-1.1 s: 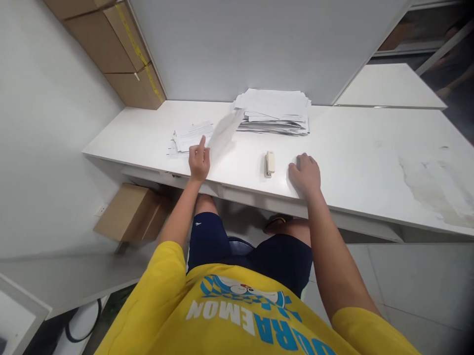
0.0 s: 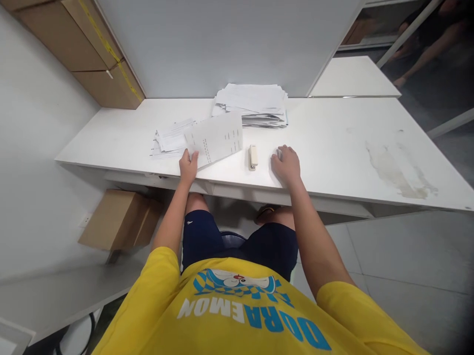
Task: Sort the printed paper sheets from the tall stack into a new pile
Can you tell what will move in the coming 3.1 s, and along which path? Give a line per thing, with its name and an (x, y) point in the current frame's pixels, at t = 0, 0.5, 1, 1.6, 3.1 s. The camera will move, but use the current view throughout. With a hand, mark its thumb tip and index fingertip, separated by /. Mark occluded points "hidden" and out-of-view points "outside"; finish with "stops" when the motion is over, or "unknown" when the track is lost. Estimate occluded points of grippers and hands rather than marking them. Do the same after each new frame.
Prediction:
lightly printed paper sheets: (216, 139) (259, 153) (260, 158) (261, 186) (290, 175)
left hand: (199, 152)/(197, 152) (229, 159)/(227, 153) (233, 161)/(227, 154) (219, 160)/(219, 156) (254, 166)/(262, 158)
right hand: (275, 154)/(276, 147) (274, 164)/(274, 161) (277, 168)/(279, 159) (287, 190)/(288, 182) (320, 181)/(318, 176)

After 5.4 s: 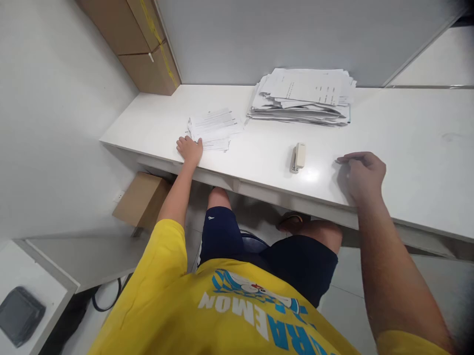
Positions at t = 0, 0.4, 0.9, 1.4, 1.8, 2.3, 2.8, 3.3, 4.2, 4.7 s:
densely printed paper sheets: (213, 125) (211, 125) (212, 116) (258, 142) (298, 130) (314, 144) (321, 177) (335, 157) (316, 176) (319, 193)
left hand: (200, 139)/(190, 136) (195, 139)/(191, 135) (197, 124)/(194, 123) (236, 143)/(233, 132) (268, 148)/(264, 147) (264, 150)/(257, 152) (266, 169)/(275, 163) (280, 162)/(276, 152) (268, 163)/(269, 157) (307, 158)/(314, 149)
right hand: (350, 166)/(344, 159) (351, 165)/(344, 158) (349, 164)/(343, 158) (337, 157)/(328, 156) (307, 168)/(304, 154) (335, 163)/(339, 156) (348, 174)/(356, 170) (354, 176)/(361, 170) (342, 191)/(355, 184) (353, 205)/(358, 194)

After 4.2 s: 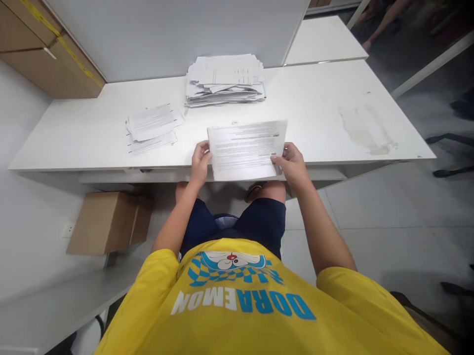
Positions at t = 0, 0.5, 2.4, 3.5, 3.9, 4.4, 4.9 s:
densely printed paper sheets: (247, 151) (256, 164) (268, 46) (228, 75) stops
densely printed paper sheets: (152, 122) (152, 122) (152, 122) (152, 122) (152, 122) (156, 130) (164, 127)
left hand: (210, 151)/(210, 145) (238, 139)/(243, 130) (239, 147)/(240, 130) (195, 143)/(197, 127) (143, 147)/(149, 144) (152, 143)/(137, 138) (156, 140)/(152, 135)
right hand: (268, 157)/(276, 151) (281, 167)/(282, 158) (294, 75)/(302, 46) (268, 149)/(268, 139) (266, 151)/(271, 141) stops

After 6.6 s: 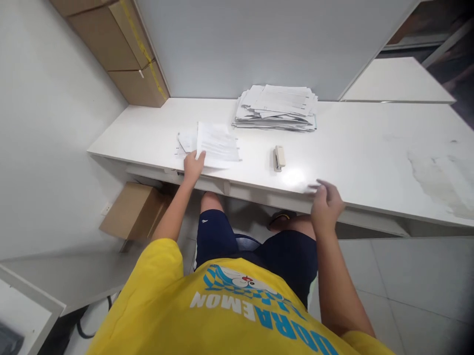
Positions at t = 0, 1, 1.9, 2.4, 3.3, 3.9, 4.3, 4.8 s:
densely printed paper sheets: (218, 146) (254, 187) (272, 171) (284, 169) (298, 180) (298, 185) (298, 180) (303, 171)
left hand: (205, 150)/(205, 155) (227, 189)/(229, 184) (235, 177)/(234, 176) (245, 158)/(242, 157) (269, 180)/(265, 173) (261, 183)/(261, 176) (256, 174)/(257, 166) (287, 169)/(292, 153)

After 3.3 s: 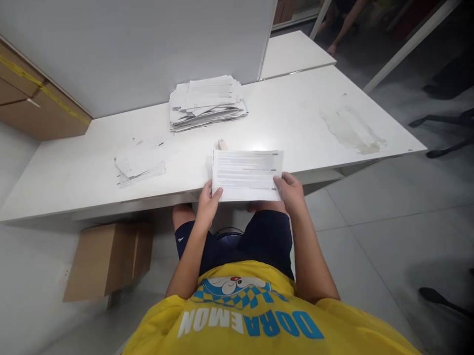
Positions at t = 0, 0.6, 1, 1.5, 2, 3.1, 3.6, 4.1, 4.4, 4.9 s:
densely printed paper sheets: (247, 176) (249, 179) (248, 174) (250, 164) (252, 162) (272, 165) (215, 90) (210, 100) stops
left hand: (221, 186)/(217, 178) (218, 189)/(216, 181) (210, 183)/(208, 174) (236, 167)/(234, 150) (234, 168)/(232, 153) (226, 162)/(232, 150) (233, 165)/(226, 142) (233, 162)/(219, 140) (144, 173)/(124, 168) (141, 179)/(127, 164)
right hand: (274, 177)/(273, 177) (274, 172)/(272, 170) (272, 170)/(270, 165) (271, 162)/(269, 160) (274, 158)/(272, 155) (301, 148)/(305, 147) (237, 95)/(238, 92) (264, 123)/(265, 119) (259, 142)/(261, 137) (258, 141)/(260, 138)

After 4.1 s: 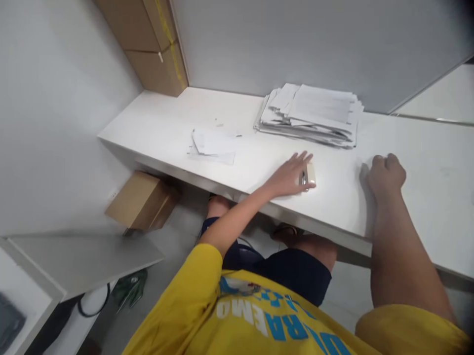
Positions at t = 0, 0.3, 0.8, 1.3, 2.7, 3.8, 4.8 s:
mostly blank paper sheets: (213, 145) (213, 145) (218, 146) (212, 156) (220, 157) (227, 176) (272, 217)
left hand: (312, 185)/(310, 155) (212, 148)/(198, 136) (207, 152)/(204, 134) (194, 149)/(192, 145) (192, 153)/(192, 150) (202, 181)/(212, 178) (225, 211)/(226, 193)
right hand: (373, 161)/(376, 156) (353, 178)/(356, 174) (353, 178)/(354, 174) (357, 180)/(358, 176) (358, 178)/(360, 171) (384, 186)/(374, 176) (293, 228)/(296, 216)

